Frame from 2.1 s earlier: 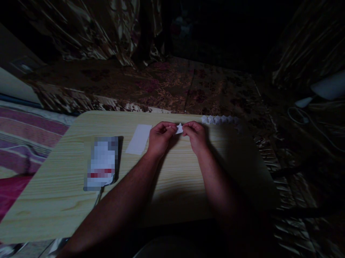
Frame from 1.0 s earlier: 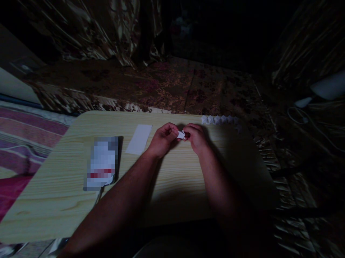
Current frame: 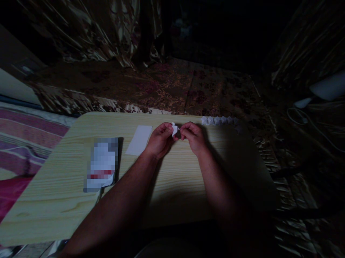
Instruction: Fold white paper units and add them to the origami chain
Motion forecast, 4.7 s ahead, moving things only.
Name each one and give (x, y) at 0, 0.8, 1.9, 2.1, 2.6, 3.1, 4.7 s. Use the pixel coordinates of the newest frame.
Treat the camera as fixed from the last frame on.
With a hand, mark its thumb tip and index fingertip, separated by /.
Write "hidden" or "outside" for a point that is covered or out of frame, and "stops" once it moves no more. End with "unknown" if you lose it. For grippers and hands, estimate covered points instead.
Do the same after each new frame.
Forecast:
folded white origami unit: (175, 130) (174, 125) (173, 129) (173, 129) (174, 128) (181, 123) (232, 130)
left hand: (173, 128)/(173, 128) (173, 128)/(171, 127) (170, 126)/(169, 127) (170, 126)/(169, 127) (166, 124)/(169, 123) (174, 128)/(175, 127) (182, 132)/(181, 131)
right hand: (182, 129)/(182, 131) (178, 130)/(179, 130) (176, 132)/(178, 133) (176, 132)/(178, 134) (177, 131)/(179, 133) (185, 126)/(185, 128) (235, 130)/(236, 132)

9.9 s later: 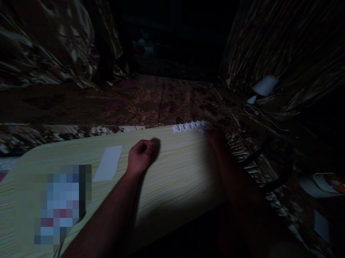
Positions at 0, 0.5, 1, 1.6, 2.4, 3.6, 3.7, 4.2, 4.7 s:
white rectangular paper sheet: (109, 163) (109, 163) (109, 163) (109, 163) (109, 163) (104, 158) (104, 158) (105, 160) (128, 159)
left hand: (153, 145)/(153, 145) (153, 145)/(153, 145) (153, 145)/(153, 145) (148, 147)/(149, 147) (111, 165)/(102, 160) (108, 162)/(103, 159) (109, 161)/(104, 159) (106, 154)/(102, 159) (129, 151)/(128, 154)
right hand: (207, 130)/(210, 131) (208, 129)/(209, 131) (205, 131)/(208, 131) (172, 142)/(174, 137) (165, 147)/(165, 144) (165, 148)/(165, 145) stops

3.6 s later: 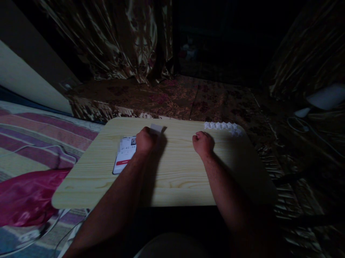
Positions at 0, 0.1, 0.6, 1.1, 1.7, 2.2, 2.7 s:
white rectangular paper sheet: (155, 132) (155, 132) (155, 133) (172, 136) (179, 132) (183, 134) (185, 135)
left hand: (155, 136)/(152, 134) (156, 136)/(153, 134) (156, 130)/(152, 133) (172, 131)/(170, 133) (178, 129)/(178, 128) (178, 128)/(178, 125) (179, 129)/(179, 124)
right hand: (197, 136)/(197, 134) (197, 136)/(197, 134) (197, 136)/(197, 136) (197, 136)/(195, 136) (185, 129)/(185, 130) (188, 131)/(189, 134) (186, 132)/(186, 132)

